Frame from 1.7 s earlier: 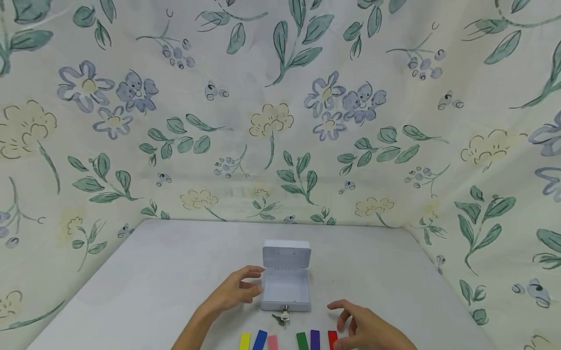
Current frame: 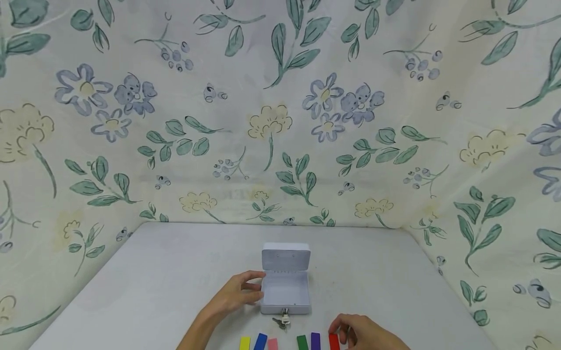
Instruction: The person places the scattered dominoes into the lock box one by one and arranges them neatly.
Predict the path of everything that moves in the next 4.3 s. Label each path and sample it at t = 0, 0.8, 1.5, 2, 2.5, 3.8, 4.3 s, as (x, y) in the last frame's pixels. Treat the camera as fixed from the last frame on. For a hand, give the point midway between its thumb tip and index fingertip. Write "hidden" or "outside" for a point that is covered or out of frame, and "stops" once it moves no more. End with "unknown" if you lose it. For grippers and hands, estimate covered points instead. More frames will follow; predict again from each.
red domino: (334, 341) (333, 338) (333, 339) (333, 334) (326, 317) (300, 290) (289, 290)
right hand: (327, 346) (328, 344) (328, 344) (327, 336) (318, 318) (292, 293) (284, 293)

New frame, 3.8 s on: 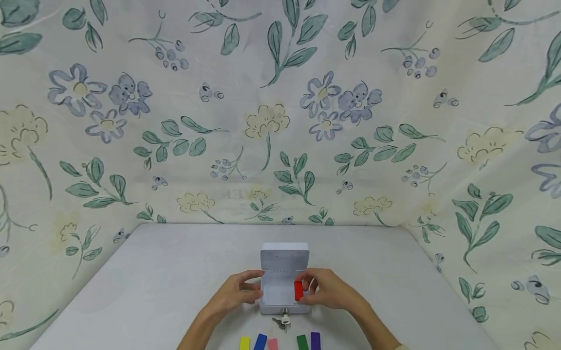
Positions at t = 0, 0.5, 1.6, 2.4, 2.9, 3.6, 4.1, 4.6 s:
red domino: (299, 290) (289, 290) (269, 290) (266, 292) stops
right hand: (291, 294) (283, 293) (263, 294) (259, 294) (258, 295) (258, 293) (263, 291) (272, 292)

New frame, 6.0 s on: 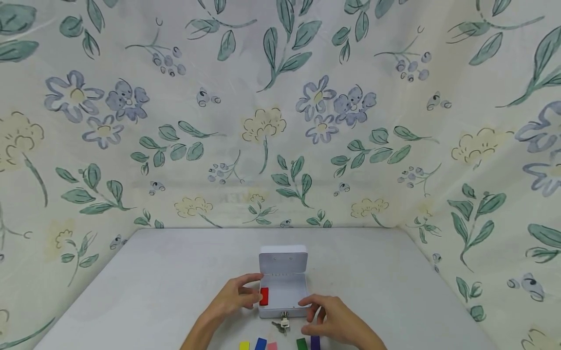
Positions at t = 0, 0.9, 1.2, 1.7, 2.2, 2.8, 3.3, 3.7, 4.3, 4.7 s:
right hand: (294, 319) (308, 335) (309, 338) (310, 343) stops

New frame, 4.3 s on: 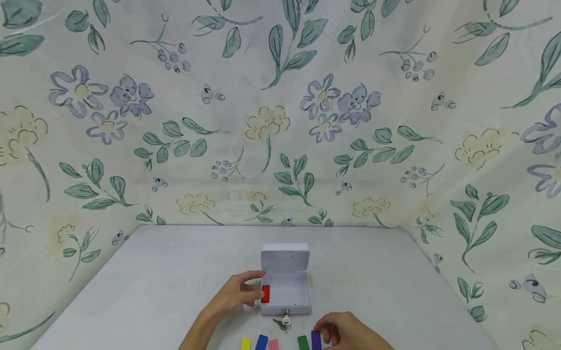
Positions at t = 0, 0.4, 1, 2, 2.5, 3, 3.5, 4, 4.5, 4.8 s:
purple domino: (316, 340) (315, 339) (315, 335) (316, 318) (312, 311) (305, 301) (300, 294) (295, 290) (287, 288) (285, 291)
right hand: (310, 343) (310, 341) (311, 337) (310, 320) (306, 313) (300, 303) (295, 296) (290, 292) (283, 291) (280, 292)

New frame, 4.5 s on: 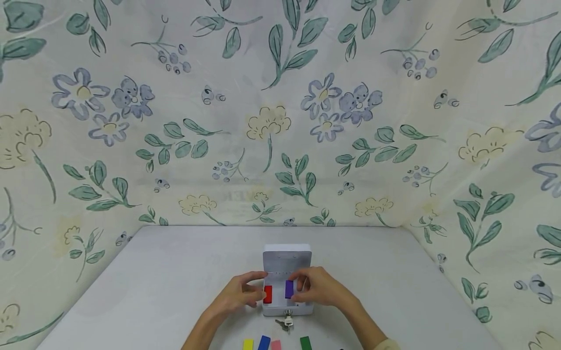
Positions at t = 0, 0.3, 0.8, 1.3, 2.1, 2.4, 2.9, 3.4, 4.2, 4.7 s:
purple domino: (289, 289) (286, 291) (282, 293) (280, 292) (277, 293) stops
right hand: (285, 292) (282, 293) (278, 295) (275, 294) (272, 295) (271, 295) (271, 295) (271, 295) (277, 297) (289, 301)

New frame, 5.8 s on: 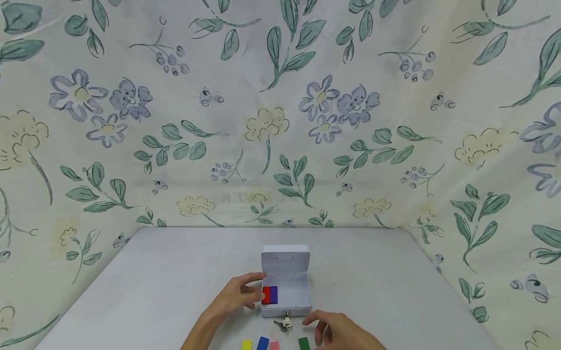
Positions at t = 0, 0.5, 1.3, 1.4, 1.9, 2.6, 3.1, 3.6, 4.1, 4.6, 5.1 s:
green domino: (304, 343) (304, 343) (304, 343) (304, 343) (304, 344) (304, 343) (307, 340) (307, 332) (306, 322) (304, 313) (301, 306)
right hand: (301, 339) (302, 342) (302, 347) (302, 346) (303, 347) (303, 348) (303, 341) (303, 333) (302, 324) (300, 315) (297, 308)

